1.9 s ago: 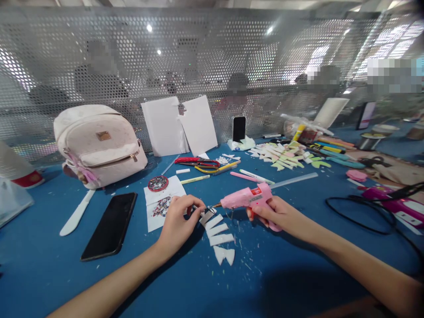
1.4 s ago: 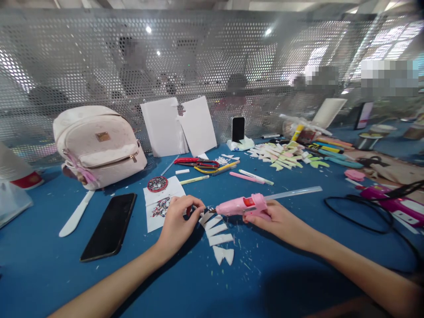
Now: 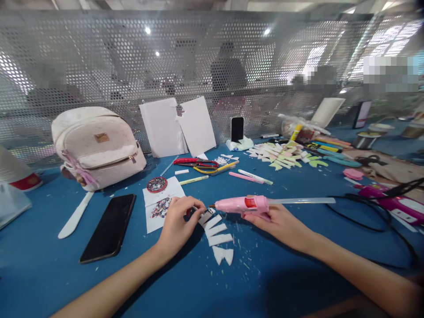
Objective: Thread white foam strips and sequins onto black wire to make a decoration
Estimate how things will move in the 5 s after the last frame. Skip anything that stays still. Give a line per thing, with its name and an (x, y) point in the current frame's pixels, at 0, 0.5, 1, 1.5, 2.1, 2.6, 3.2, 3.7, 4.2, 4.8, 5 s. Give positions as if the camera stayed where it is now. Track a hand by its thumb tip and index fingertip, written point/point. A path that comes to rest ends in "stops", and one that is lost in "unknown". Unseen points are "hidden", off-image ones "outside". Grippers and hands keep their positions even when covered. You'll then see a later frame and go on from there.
pink hot glue gun: (246, 205) (250, 196) (249, 196) (247, 200) (250, 203) (246, 207) (244, 210) (245, 209) (246, 209) (246, 204) (247, 201)
right hand: (244, 215)/(240, 217) (248, 205)/(245, 215) (248, 205)/(246, 216) (245, 209)/(243, 217) (247, 214)/(242, 216) (244, 217)/(237, 211) (243, 219)/(239, 214) (243, 219)/(238, 213) (244, 220)/(238, 209) (244, 214)/(239, 217) (244, 210)/(242, 217)

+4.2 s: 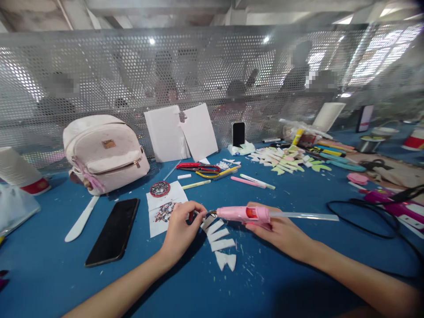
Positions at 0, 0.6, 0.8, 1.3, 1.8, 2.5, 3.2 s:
pink hot glue gun: (248, 214) (249, 209) (249, 206) (249, 204) (250, 203) (251, 202) (257, 194)
right hand: (246, 226)/(240, 214) (246, 219)/(241, 222) (246, 215)/(244, 222) (248, 211)/(246, 223) (249, 211)/(247, 223) (249, 209)/(246, 222) (252, 203)/(250, 210)

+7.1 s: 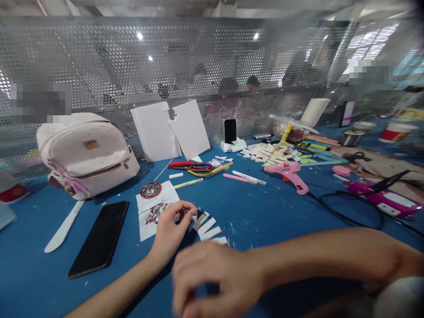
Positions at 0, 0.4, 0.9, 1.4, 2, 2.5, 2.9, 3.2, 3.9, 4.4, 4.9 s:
right hand: outside (203, 219)/(206, 212) (204, 212)/(207, 211) (206, 208)/(207, 208) (207, 206)/(208, 208) (207, 205)/(208, 208) (206, 207)/(208, 209) stops

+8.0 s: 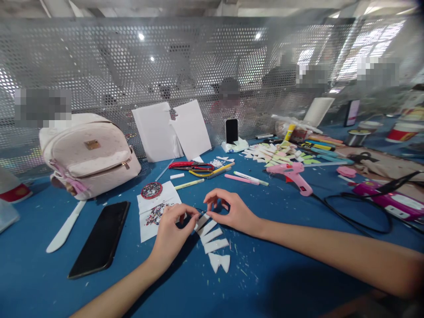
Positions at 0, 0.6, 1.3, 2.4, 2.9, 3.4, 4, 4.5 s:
right hand: (209, 213)/(205, 203) (207, 213)/(208, 214) stops

